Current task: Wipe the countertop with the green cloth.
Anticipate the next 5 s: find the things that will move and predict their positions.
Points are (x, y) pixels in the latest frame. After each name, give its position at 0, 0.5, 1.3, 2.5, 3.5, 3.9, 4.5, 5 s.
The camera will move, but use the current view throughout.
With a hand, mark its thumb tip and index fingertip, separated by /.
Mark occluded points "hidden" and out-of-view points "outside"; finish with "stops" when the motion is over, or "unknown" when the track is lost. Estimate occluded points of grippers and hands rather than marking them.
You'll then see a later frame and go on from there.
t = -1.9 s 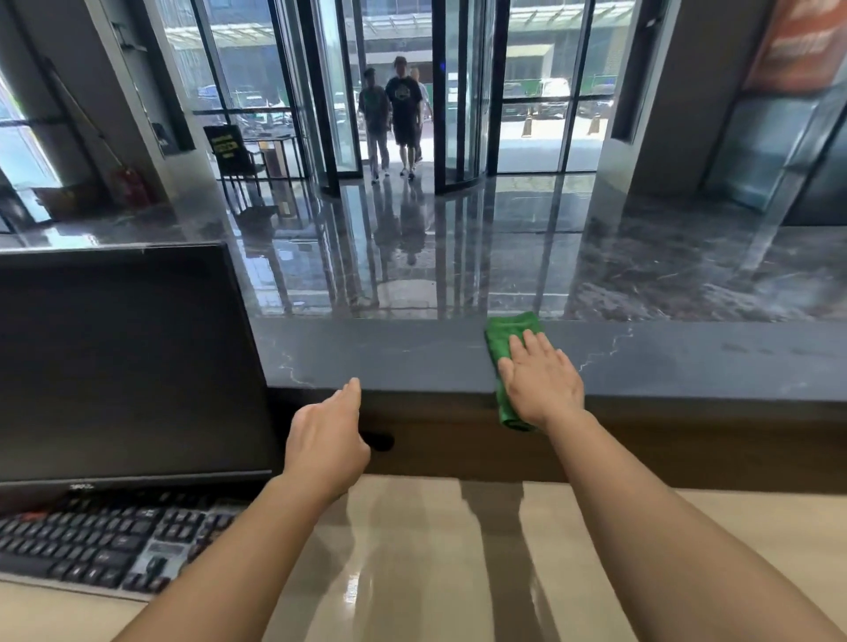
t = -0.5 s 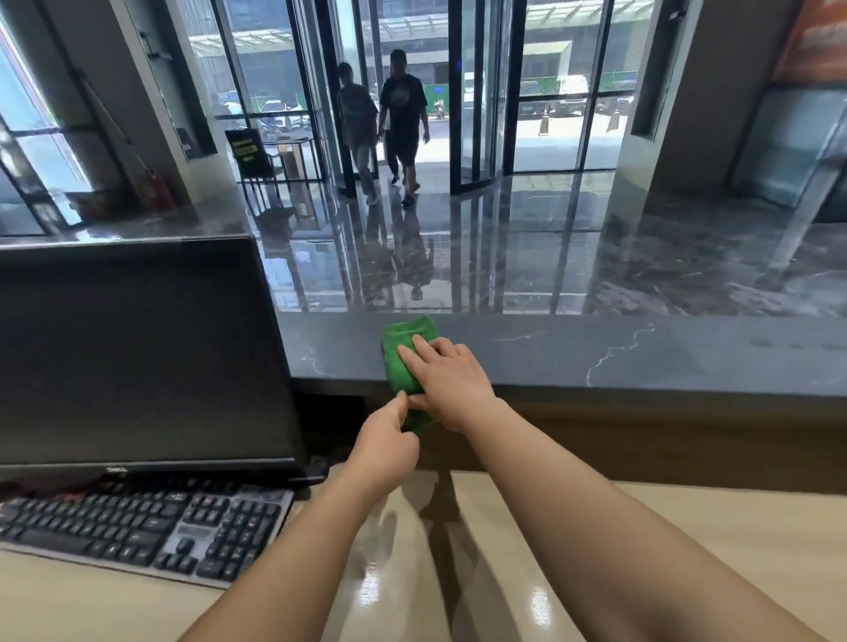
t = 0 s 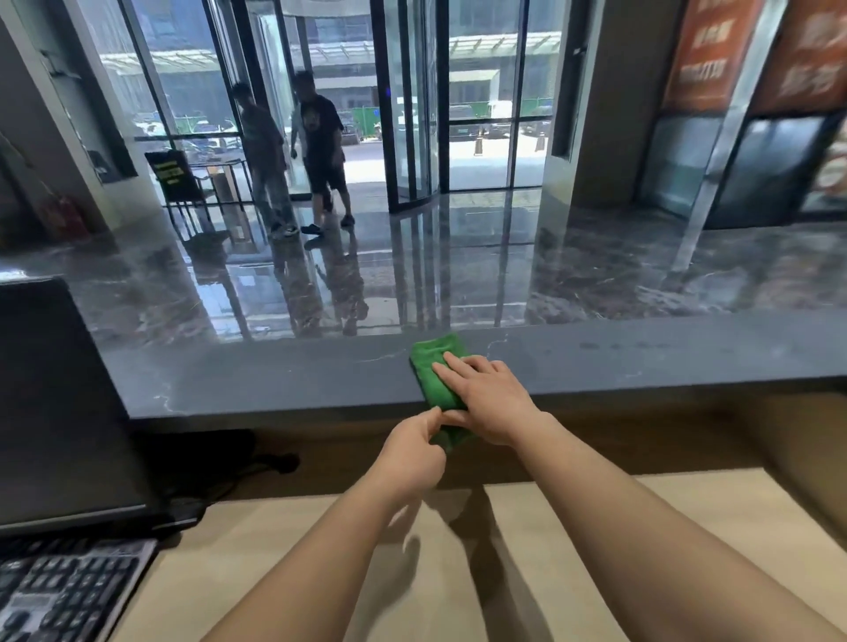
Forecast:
green cloth: (442, 384) (567, 374) (678, 342) (720, 362) (483, 377) (648, 376) (711, 360) (745, 337)
left hand: (430, 455)/(446, 403) (497, 373)/(495, 357) (526, 374)/(514, 387) (519, 378)/(494, 380) (466, 413)/(481, 376) (597, 415)/(615, 378) (703, 377)/(715, 350) (698, 370)/(698, 371)
right hand: (437, 409)/(432, 355) (551, 366)/(545, 342) (667, 324)/(668, 308) (713, 345)/(708, 326) (490, 407)/(472, 356) (659, 400)/(637, 346) (701, 343)/(693, 319) (737, 321)/(740, 303)

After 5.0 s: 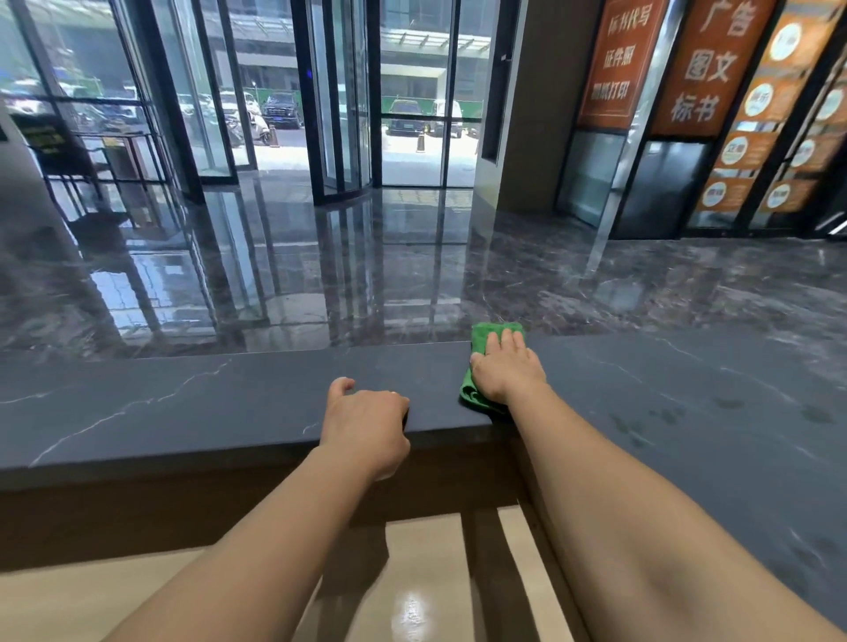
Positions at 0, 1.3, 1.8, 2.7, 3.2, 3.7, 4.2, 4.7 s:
green cloth: (494, 367) (455, 408) (486, 402) (460, 402) (454, 401) (449, 392) (570, 409) (552, 367)
left hand: (391, 415)/(405, 413) (392, 402)/(401, 409) (385, 415)/(394, 410) (396, 417)/(398, 415) (362, 432)/(373, 387) (402, 428)/(420, 375) (536, 413)/(549, 376) (583, 411)/(588, 382)
right hand: (481, 351)/(498, 329) (438, 390)/(445, 362) (489, 427)/(476, 366) (468, 426)/(453, 364) (452, 421)/(445, 359) (483, 422)/(446, 384) (552, 409)/(556, 380) (549, 370)/(536, 337)

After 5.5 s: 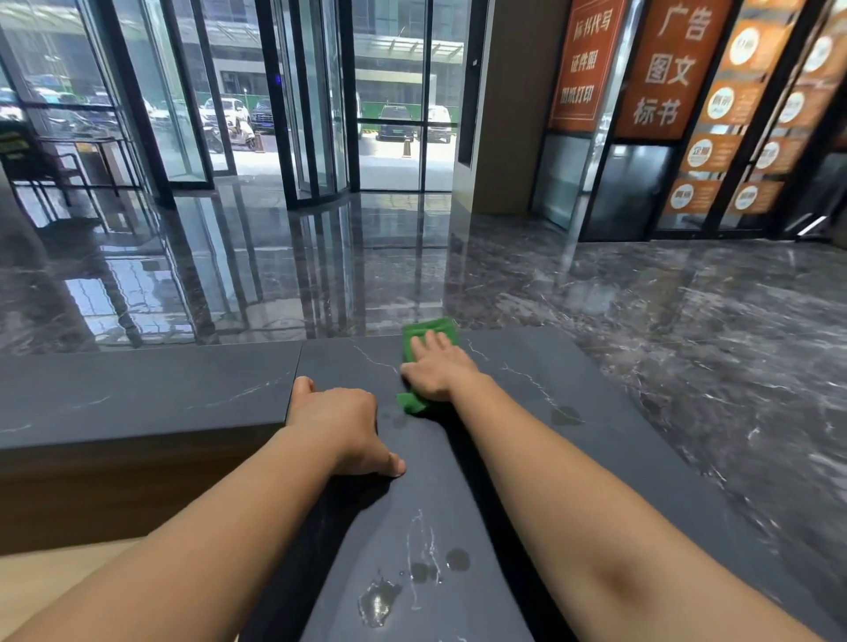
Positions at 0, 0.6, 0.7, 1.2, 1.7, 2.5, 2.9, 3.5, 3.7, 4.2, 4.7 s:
green cloth: (429, 361) (559, 349) (560, 351) (409, 393) (580, 390) (475, 440) (631, 439) (463, 498) (570, 496) (646, 510) (317, 485)
left hand: (410, 456)/(366, 431) (410, 456)/(363, 430) (411, 456)/(364, 427) (410, 455)/(364, 422) (409, 454)/(366, 421) (419, 457)/(389, 379) (440, 518)/(410, 413) (456, 637)/(389, 523) outside/(385, 542) (454, 631)/(392, 511) (235, 474)/(234, 483)
right hand: (410, 364)/(420, 333) (550, 349)/(558, 324) (547, 352)/(556, 326) (400, 398)/(400, 359) (577, 394)/(575, 365) (475, 450)/(466, 400) (629, 444)/(629, 403) (458, 516)/(452, 447) (568, 508)/(558, 447) (630, 511)/(641, 454) (287, 493)/(303, 429)

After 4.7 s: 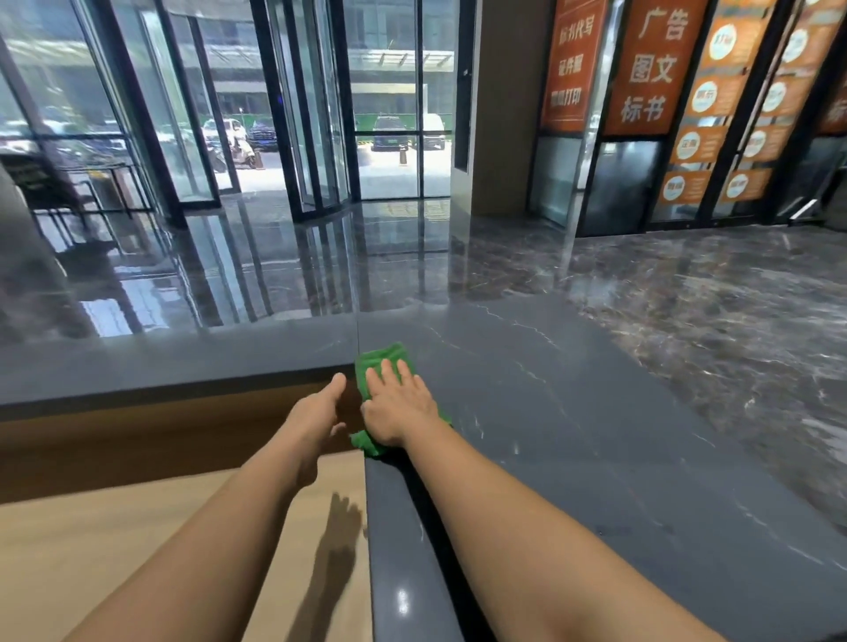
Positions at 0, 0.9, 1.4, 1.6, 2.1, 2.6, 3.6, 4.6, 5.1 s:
green cloth: (389, 396) (413, 357) (478, 348) (537, 354) (418, 412) (564, 410) (567, 477) (591, 502) (729, 498)
left hand: (347, 374)/(336, 392) (337, 341)/(348, 363) (349, 341)/(345, 377) (347, 348)/(345, 387) (371, 339)/(371, 379) (463, 377)/(434, 400) (635, 634)/(497, 509) (610, 612)/(502, 502) (608, 612)/(499, 509)
right hand: (372, 398)/(374, 362) (401, 358)/(407, 328) (475, 351)/(474, 323) (533, 356)/(537, 332) (393, 434)/(401, 386) (567, 414)/(558, 376) (575, 485)/(552, 432) (585, 514)/(569, 453) (734, 505)/(713, 450)

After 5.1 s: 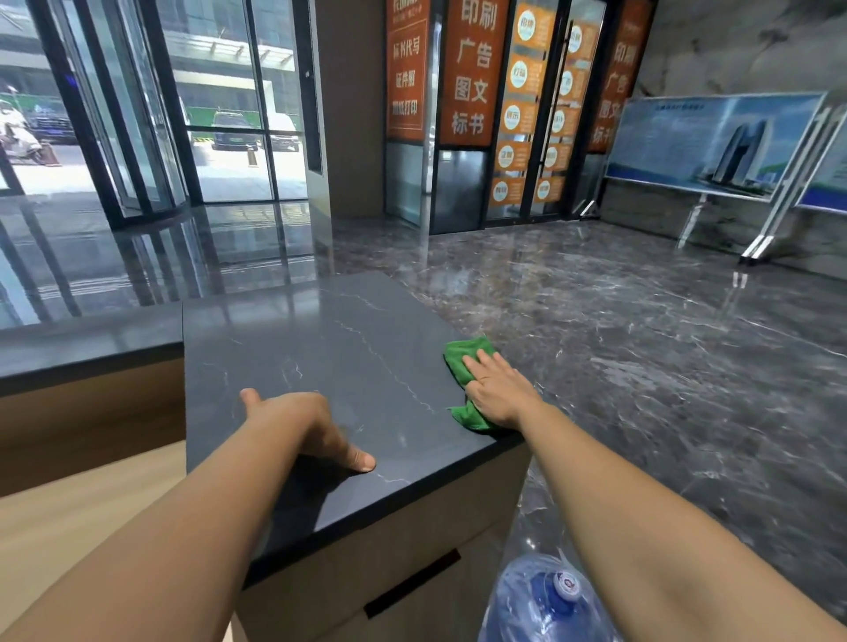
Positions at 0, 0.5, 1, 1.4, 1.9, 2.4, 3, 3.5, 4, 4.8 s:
green cloth: (474, 381) (463, 385) (374, 421) (488, 390) (392, 445) (275, 468) (421, 401) (249, 479) (382, 418) (215, 405)
left hand: (380, 459)/(314, 426) (376, 451)/(326, 418) (363, 485)/(315, 427) (361, 486)/(305, 456) (260, 442)/(207, 431) (163, 429)/(198, 458) (181, 404)/(216, 433) (187, 380)/(215, 434) (200, 389)/(194, 446) (186, 390)/(212, 434)
right hand: (473, 383)/(466, 353) (454, 385)/(458, 354) (378, 425)/(370, 386) (489, 391)/(484, 361) (361, 439)/(401, 402) (252, 471)/(278, 413) (406, 403)/(426, 369) (229, 491)/(233, 434) (373, 420)/(373, 383) (199, 431)/(196, 379)

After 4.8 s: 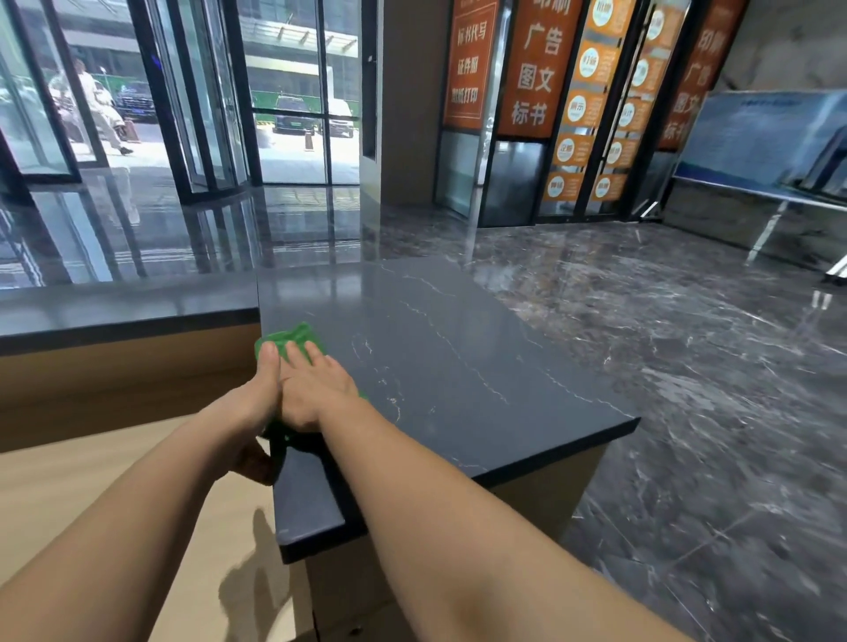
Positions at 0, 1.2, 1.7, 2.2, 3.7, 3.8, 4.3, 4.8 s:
green cloth: (291, 371) (461, 433) (328, 418) (503, 397) (573, 430) (595, 429) (401, 493) (166, 448)
left hand: (278, 352)/(293, 398) (359, 404)/(318, 450) (328, 374)/(297, 443) (363, 373)/(333, 462) (507, 455)/(508, 499) (501, 451)/(505, 494) (286, 433)/(296, 459) (99, 429)/(109, 451)
right hand: (277, 395)/(275, 344) (451, 430)/(449, 386) (317, 437)/(313, 384) (497, 391)/(485, 363) (589, 447)/(612, 426) (607, 445)/(636, 430) (382, 499)/(431, 468) (168, 428)/(211, 400)

